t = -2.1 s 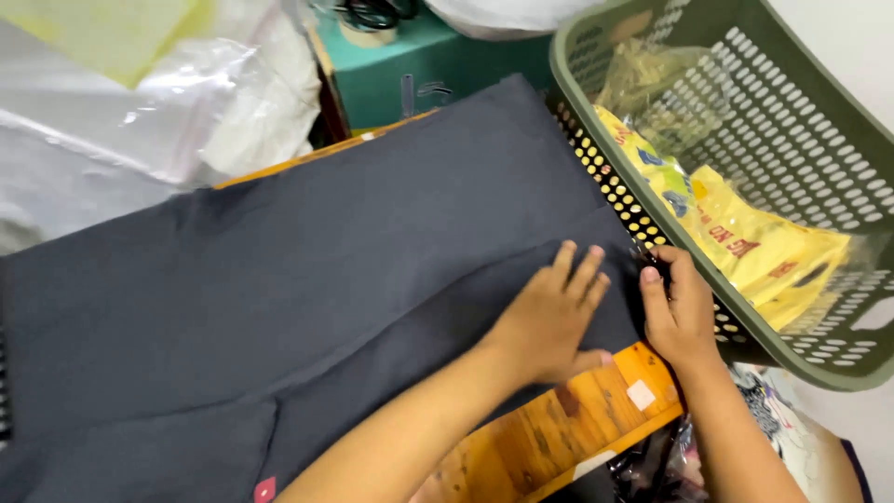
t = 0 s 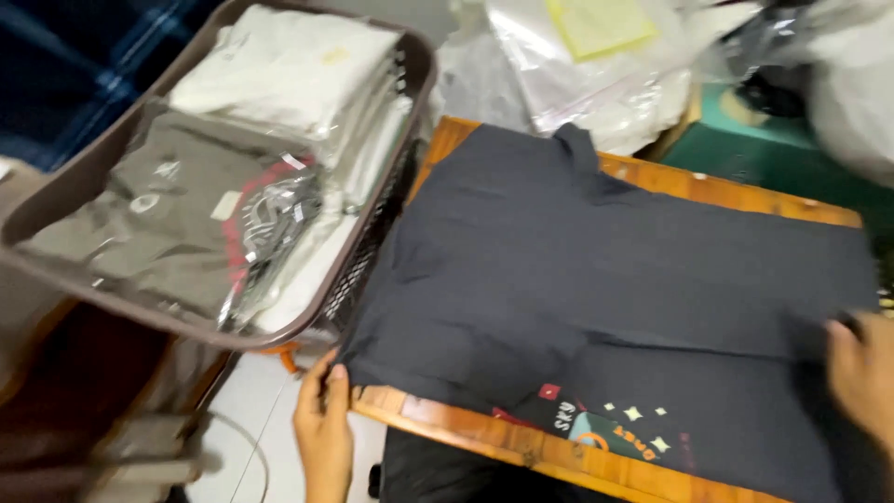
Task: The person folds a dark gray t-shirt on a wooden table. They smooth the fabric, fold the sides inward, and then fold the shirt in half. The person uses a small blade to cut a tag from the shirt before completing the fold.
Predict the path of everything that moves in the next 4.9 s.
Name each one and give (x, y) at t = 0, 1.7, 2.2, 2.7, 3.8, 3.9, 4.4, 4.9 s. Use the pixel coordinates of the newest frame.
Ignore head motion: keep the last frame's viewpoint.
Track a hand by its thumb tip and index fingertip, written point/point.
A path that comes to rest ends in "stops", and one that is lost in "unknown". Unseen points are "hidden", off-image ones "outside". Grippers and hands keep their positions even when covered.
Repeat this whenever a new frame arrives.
dark gray t-shirt: (601, 314) hidden (558, 271) (601, 267) (622, 311) (626, 307) (621, 319) (628, 364)
right hand: (836, 328)/(840, 319) (757, 142)/(788, 134) unknown

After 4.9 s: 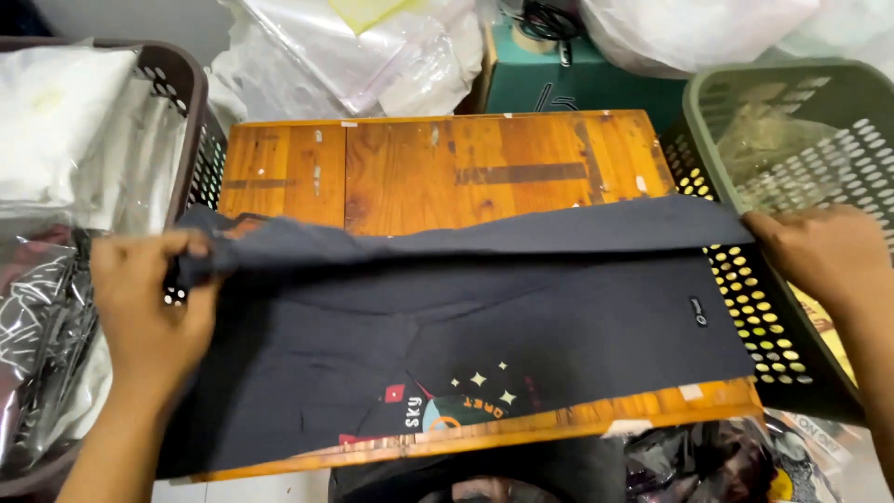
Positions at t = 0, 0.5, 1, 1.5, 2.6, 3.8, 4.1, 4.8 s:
dark gray t-shirt: (468, 328) (483, 338) (476, 346) (460, 357) (468, 348) (465, 348) (463, 349) (432, 357)
left hand: (210, 263)/(212, 247) (229, 446)/(246, 445) (222, 472)/(240, 460) (261, 435)/(249, 392) (228, 283)/(236, 269) (304, 340)/(250, 284) (241, 295)/(227, 300) (208, 271)/(204, 271)
right hand: (776, 237)/(764, 232) (790, 313)/(770, 276) (787, 342)/(764, 291) (745, 321)/(736, 266) (673, 298)/(668, 248) (611, 289)/(613, 238) (612, 285)/(613, 239) (336, 272)/(327, 247)

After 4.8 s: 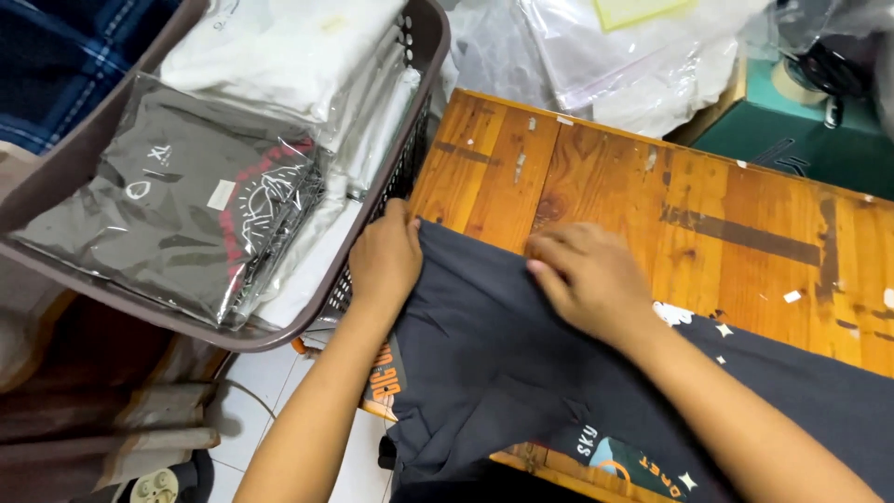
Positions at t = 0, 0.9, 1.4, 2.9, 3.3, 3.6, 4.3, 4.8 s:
dark gray t-shirt: (601, 391) (577, 371) (578, 371) (608, 378) (607, 374) (626, 361) stops
left hand: (414, 222)/(406, 219) (411, 215)/(413, 204) (391, 220)/(398, 186) (551, 346)/(552, 275) (525, 325)/(537, 265) (529, 325)/(537, 252) (587, 334)/(590, 273) (589, 336)/(598, 270)
right hand: (532, 268)/(531, 240) (454, 220)/(453, 222) (463, 227)/(460, 210) outside/(890, 402) outside outside (746, 375)/(750, 358) outside

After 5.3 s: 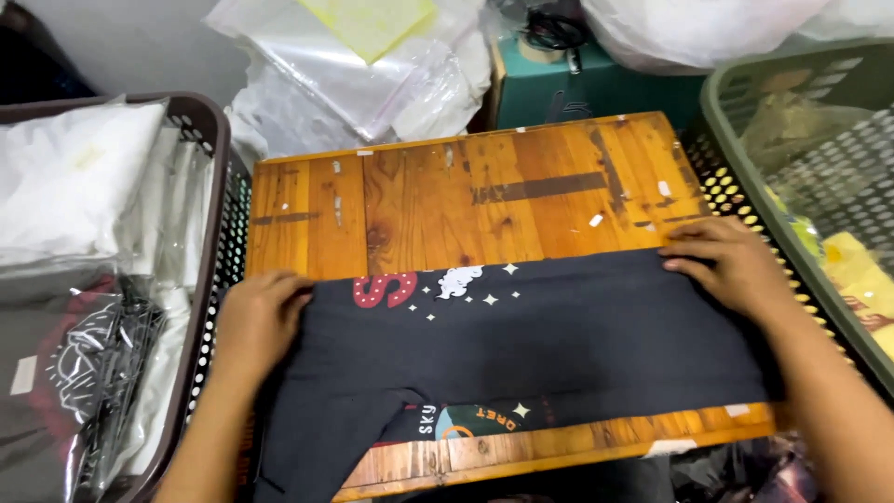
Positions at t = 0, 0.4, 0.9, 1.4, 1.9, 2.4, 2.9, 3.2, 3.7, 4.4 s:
dark gray t-shirt: (496, 349) (493, 356) (483, 348) (481, 328) (493, 313) (492, 307) (477, 312) stops
left hand: (312, 296)/(312, 288) (250, 307)/(254, 294) (232, 292)/(227, 283) (241, 266)/(249, 263) (406, 250)/(401, 235) (414, 215)/(404, 211) (437, 288)/(435, 232) (424, 295)/(427, 236) (462, 354)/(461, 281) (460, 342)/(454, 304)
right hand: (667, 264)/(662, 251) (674, 262)/(671, 259) (696, 240)/(690, 241) (681, 207)/(675, 210) (526, 236)/(522, 219) (534, 208)/(544, 206) (712, 212)/(705, 218) (697, 185)/(713, 183) (734, 316)/(697, 269) (779, 291)/(738, 250)

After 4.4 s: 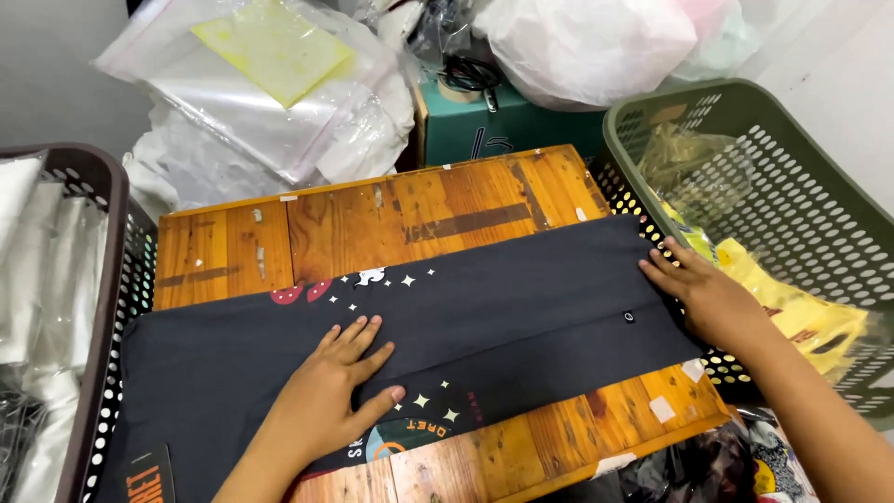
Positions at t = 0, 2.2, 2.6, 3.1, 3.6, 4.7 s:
dark gray t-shirt: (412, 349) (439, 424) (441, 405) (434, 402) (454, 416) (421, 364)
left hand: (400, 390)/(391, 349) (233, 296)/(248, 265) (255, 290)/(264, 275) (258, 278)/(260, 271) (314, 359)/(303, 301) outside
right hand: (685, 299)/(647, 265) (623, 431)/(612, 374) (629, 382)/(634, 336) (628, 390)/(626, 343) (578, 402)/(564, 346) (406, 450)/(346, 438)

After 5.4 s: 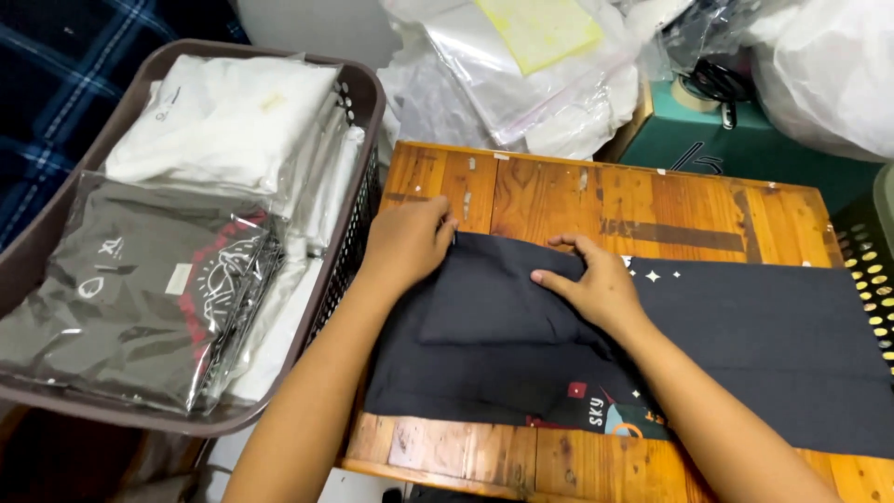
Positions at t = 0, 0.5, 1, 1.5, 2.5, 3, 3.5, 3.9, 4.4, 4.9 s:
dark gray t-shirt: (622, 342) (611, 336) (600, 334) (590, 335) (607, 345) (607, 341) (596, 344) stops
black and orange hang tag: (408, 369) (408, 369) (408, 369) (408, 369) (437, 217) (443, 224) (464, 205) (465, 230) (456, 221) (449, 225)
left hand: (452, 223)/(442, 229) (431, 210)/(432, 182) (446, 260)/(429, 248) (439, 249)/(437, 243) (456, 260)/(452, 247) (443, 257)/(450, 253) (447, 258)/(443, 254) (447, 259)/(444, 255) (445, 248)/(444, 245) (437, 240)/(444, 236)
right hand: (536, 276)/(549, 242) (537, 253)/(546, 230) (467, 247)/(464, 228) (460, 252)/(463, 221) (487, 256)/(464, 223) (471, 221)/(472, 218) (454, 218)/(453, 198) (469, 234)/(463, 215) (473, 233)/(468, 221) (458, 225)/(454, 230)

